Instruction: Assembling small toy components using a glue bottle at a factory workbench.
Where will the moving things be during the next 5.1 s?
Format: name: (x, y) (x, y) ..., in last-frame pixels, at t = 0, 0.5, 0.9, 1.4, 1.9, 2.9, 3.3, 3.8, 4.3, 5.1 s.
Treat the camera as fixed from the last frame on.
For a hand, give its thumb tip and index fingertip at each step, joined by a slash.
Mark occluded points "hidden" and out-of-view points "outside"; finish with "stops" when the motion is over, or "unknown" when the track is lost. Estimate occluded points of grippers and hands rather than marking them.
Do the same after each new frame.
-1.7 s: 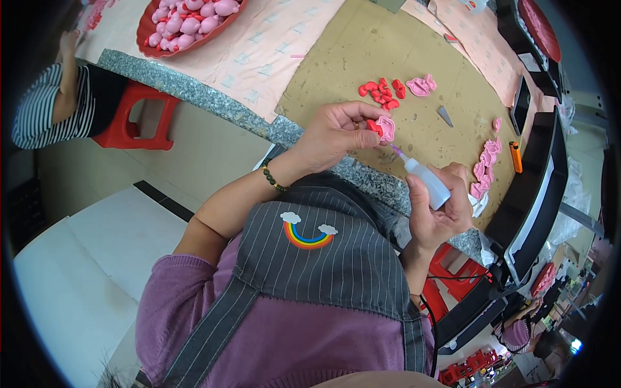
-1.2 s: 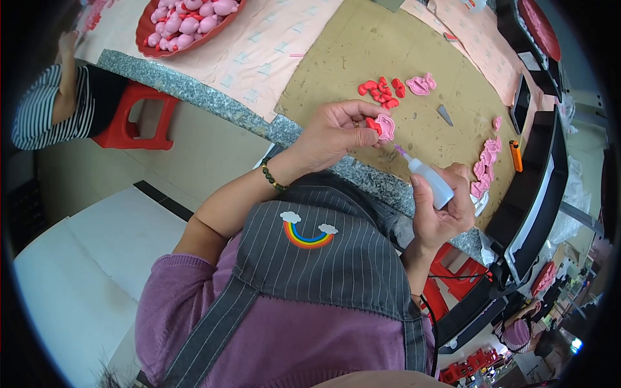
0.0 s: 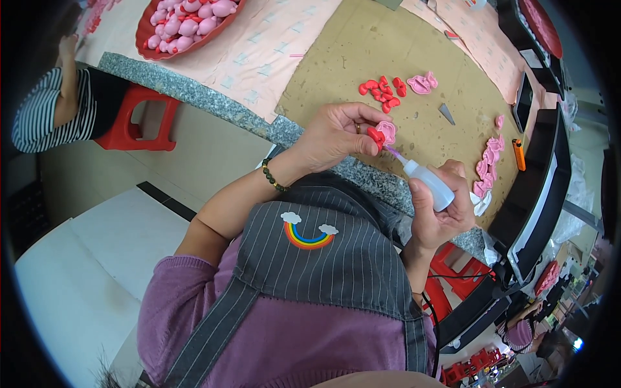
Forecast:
glue bottle with purple nozzle: (429, 184) (476, 179) (512, 140) (451, 162) (427, 172) (430, 182) (422, 187) (424, 190) (425, 191) (419, 184)
pink toy body with red feet: (383, 134) (379, 132) (381, 132) (389, 127) (388, 131) (392, 145) (395, 151) (398, 154) (398, 157) (398, 166)
pink toy half shell: (500, 121) (500, 121) (500, 121) (423, 150) (403, 143) (408, 153) (403, 154) (405, 157) (404, 158) (401, 164)
left hand: (377, 147)/(387, 118) (370, 145)/(382, 117) (372, 147)/(384, 119) (385, 140)/(397, 113) (380, 142)/(391, 116) (386, 150)/(397, 132) (390, 158)/(398, 136) (392, 164)/(403, 143) (393, 166)/(404, 144) (390, 172)/(399, 151)
right hand: (410, 178)/(429, 172) (463, 182)/(471, 168) (503, 131)/(508, 132) (427, 150)/(431, 146) (401, 153)/(417, 142) (405, 162)/(419, 150) (404, 162)/(413, 151) (404, 167)/(415, 154) (405, 167)/(414, 156) (385, 171)/(409, 154)

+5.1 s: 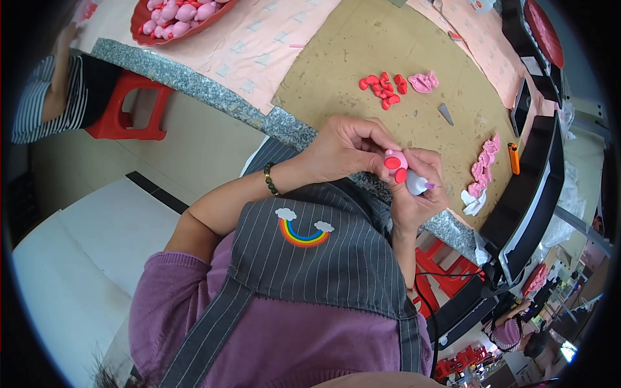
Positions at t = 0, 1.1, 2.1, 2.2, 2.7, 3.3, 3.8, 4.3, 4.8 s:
glue bottle with purple nozzle: (416, 183) (407, 186) (411, 186) (407, 186) (403, 185) (403, 184) (412, 169) (417, 177) (421, 174)
pink toy body with red feet: (395, 164) (389, 164) (391, 160) (388, 160) (385, 157) (386, 156) (391, 149) (394, 164) (398, 165)
pink toy half shell: (399, 162) (393, 162) (394, 165) (392, 165) (389, 163) (389, 162) (387, 149) (392, 163) (397, 164)
left hand: (387, 170)/(396, 148) (384, 164)/(388, 152) (385, 164)/(393, 149) (382, 165)/(391, 150) (379, 160)/(386, 149) (379, 161)/(386, 147) (385, 166)/(396, 136) (385, 168)/(400, 151) (386, 163)/(402, 155)
right hand: (382, 169)/(407, 152) (375, 168)/(399, 154) (371, 176)/(402, 153) (369, 174)/(400, 153) (369, 166)/(398, 150) (370, 166)/(398, 150) (401, 165)/(396, 144) (386, 173)/(405, 152) (394, 171)/(406, 153)

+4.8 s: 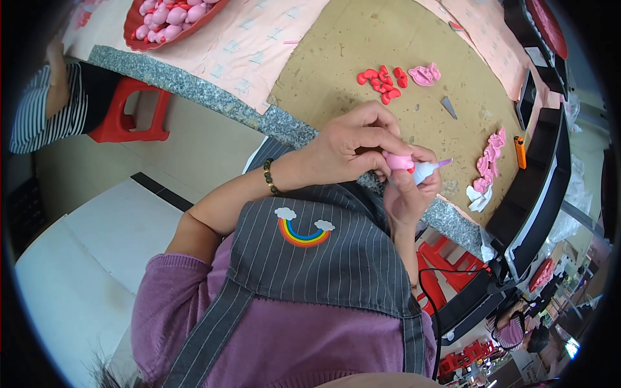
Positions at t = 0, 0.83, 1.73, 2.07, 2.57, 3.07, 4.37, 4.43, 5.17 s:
glue bottle with purple nozzle: (423, 171) (424, 171) (408, 196) (409, 196) (409, 195) (410, 195) (406, 189) stops
pink toy body with red feet: (399, 162) (396, 150) (386, 157) (386, 156) (387, 155) (388, 154) (384, 150) stops
pink toy half shell: (398, 160) (397, 150) (388, 157) (388, 156) (388, 155) (389, 154) (384, 151) stops
left hand: (387, 159)/(402, 151) (384, 156)/(397, 142) (379, 155)/(387, 146) (379, 153)/(387, 145) unknown
right hand: (395, 168)/(408, 149) (396, 165)/(411, 149) (394, 166)/(399, 161) stops

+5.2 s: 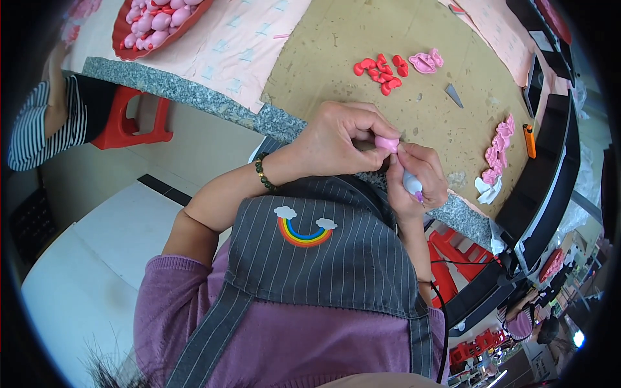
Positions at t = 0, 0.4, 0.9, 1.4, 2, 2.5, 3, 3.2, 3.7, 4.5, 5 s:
glue bottle with purple nozzle: (412, 184) (420, 175) (417, 181) (416, 182) (417, 181) (423, 171) (422, 170) (421, 171) (413, 181) (409, 191) (426, 125)
pink toy body with red feet: (386, 144) (389, 140) (390, 144) (387, 145) (388, 144) (389, 141) (390, 141) (390, 139) (385, 143) (385, 151) (309, 45)
pink toy half shell: (387, 145) (390, 141) (391, 144) (388, 145) (388, 144) (391, 141) (391, 141) (391, 139) (386, 144) (386, 152) (310, 44)
left hand: (380, 153)/(395, 140) (383, 153)/(399, 134) (383, 155)/(400, 134) (380, 154)/(398, 137) (382, 153)/(397, 138) (384, 153)/(395, 128) (385, 155)/(396, 132) (383, 150)/(395, 129) (381, 150)/(395, 138) (379, 154)/(394, 149) (309, 47)/(312, 38)
right hand: (394, 154)/(399, 153) (395, 152)/(405, 146) (397, 154)/(404, 155) (395, 155)/(402, 159) (395, 154)/(401, 157) (394, 152)/(403, 146) (395, 153)/(405, 140) (395, 151)/(404, 138) (392, 154)/(401, 154) (392, 163)/(398, 160) (412, 112)/(413, 95)

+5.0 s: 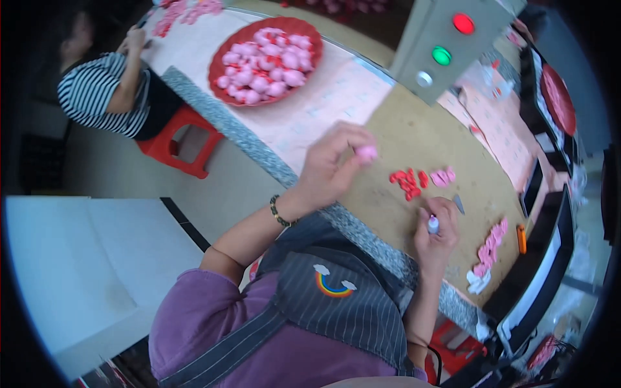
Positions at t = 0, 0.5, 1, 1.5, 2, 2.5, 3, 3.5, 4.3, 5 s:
glue bottle with purple nozzle: (433, 224) (424, 201) (422, 215) (444, 216) (437, 249) (435, 247) (434, 249) (438, 246) (429, 259) (434, 254)
pink toy half shell: (440, 178) (440, 178) (447, 177) (446, 179) (409, 225) (405, 226) (409, 232) (419, 229) (412, 240) (415, 239)
red toy feet piece: (423, 178) (429, 187) (434, 196) (439, 204) (421, 224) (416, 230) (418, 234) (411, 231) (404, 238) (406, 234)
left hand: (365, 155)/(369, 149) (344, 75)/(346, 55) (445, 176)/(447, 171) (444, 179)/(445, 174) (412, 235)/(420, 224) (409, 232)/(412, 224) (404, 234)/(414, 229) (416, 238)/(426, 230) (405, 247)/(412, 239) (410, 244)/(417, 237)
right hand: (424, 213)/(427, 201) (423, 198)/(421, 176) (426, 216)/(427, 194) (437, 209)/(444, 203) (422, 231)/(430, 230) (416, 237)/(425, 224) (412, 239)/(422, 229) (418, 236)/(425, 230) (414, 241)/(418, 237) (424, 260)/(434, 236)

